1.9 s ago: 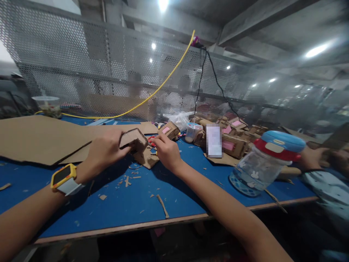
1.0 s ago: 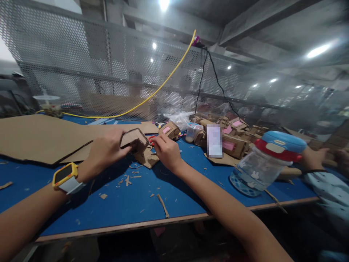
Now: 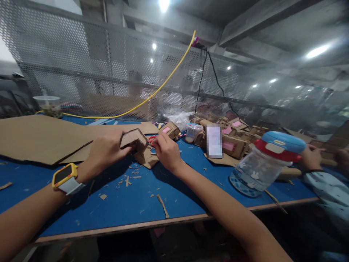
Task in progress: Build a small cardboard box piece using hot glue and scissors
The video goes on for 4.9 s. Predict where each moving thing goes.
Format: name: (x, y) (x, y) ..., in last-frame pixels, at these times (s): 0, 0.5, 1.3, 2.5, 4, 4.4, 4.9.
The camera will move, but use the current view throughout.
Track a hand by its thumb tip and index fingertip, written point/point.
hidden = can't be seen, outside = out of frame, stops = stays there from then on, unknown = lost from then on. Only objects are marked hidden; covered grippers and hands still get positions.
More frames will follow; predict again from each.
right hand: (154, 140)/(153, 145) (156, 140)/(149, 141) (155, 141)/(150, 144) (157, 144)/(148, 143) (158, 143)/(149, 133) (158, 144)/(149, 140) (159, 144)/(149, 144)

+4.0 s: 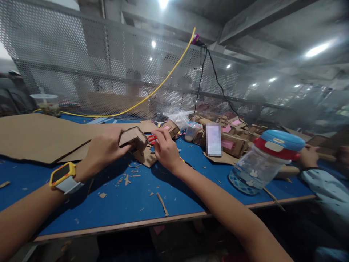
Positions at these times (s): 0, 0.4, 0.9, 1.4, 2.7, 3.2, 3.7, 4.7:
left hand: (131, 142)/(124, 133) (131, 142)/(123, 134) (131, 141)/(124, 132) (132, 142)/(124, 134) (133, 143)/(127, 135) (133, 143)/(127, 134) (137, 145)/(130, 137) (132, 133)/(137, 134)
right hand: (157, 142)/(148, 132) (157, 142)/(148, 138) (158, 143)/(149, 143) (156, 142)/(147, 139) (146, 147)/(141, 139) (146, 147)/(140, 141) (146, 148)/(142, 135) (144, 151)/(137, 136)

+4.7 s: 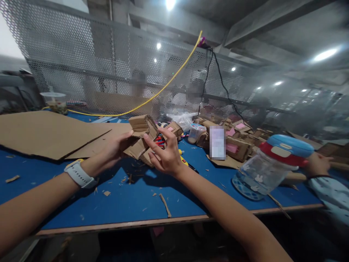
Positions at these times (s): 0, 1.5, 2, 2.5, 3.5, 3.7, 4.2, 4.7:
small cardboard box piece: (142, 137) (144, 142) (133, 132) (123, 122) (128, 127) stops
red-handled scissors: (159, 141) (159, 141) (159, 141) (162, 141) (167, 140) (168, 141) (169, 142) (166, 146)
right hand: (148, 151)/(142, 137) (151, 153)/(149, 131) (171, 129)/(170, 131) unknown

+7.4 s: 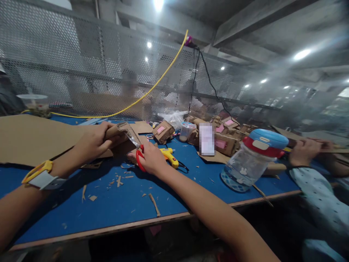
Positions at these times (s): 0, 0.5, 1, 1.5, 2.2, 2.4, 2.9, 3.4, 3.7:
left hand: (118, 139)/(115, 132) (117, 138)/(113, 132) (117, 137)/(115, 132) (113, 136)/(115, 131) (117, 136)/(113, 133) (116, 136)/(111, 133) stops
right hand: (127, 154)/(139, 149) (128, 154)/(139, 152) (127, 155)/(140, 152) (125, 154)/(138, 151) (130, 152)/(140, 155) (132, 153)/(139, 154) (131, 153)/(141, 153) (130, 155)/(140, 157) (132, 153)/(143, 158)

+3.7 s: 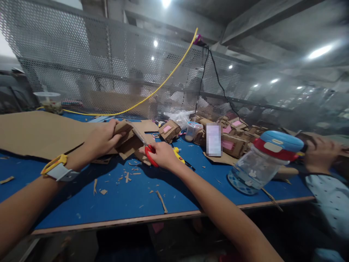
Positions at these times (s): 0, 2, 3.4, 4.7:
small cardboard box piece: (128, 139) (148, 139) (137, 138) (123, 111)
red-handled scissors: (146, 148) (147, 151) (139, 160) (154, 143)
left hand: (123, 132)/(120, 130) (145, 153)/(151, 134) (144, 140)/(148, 125) (129, 119)/(118, 90)
right hand: (140, 151)/(149, 156) (137, 145)/(144, 158) (137, 158)/(142, 157) (146, 126)/(143, 145)

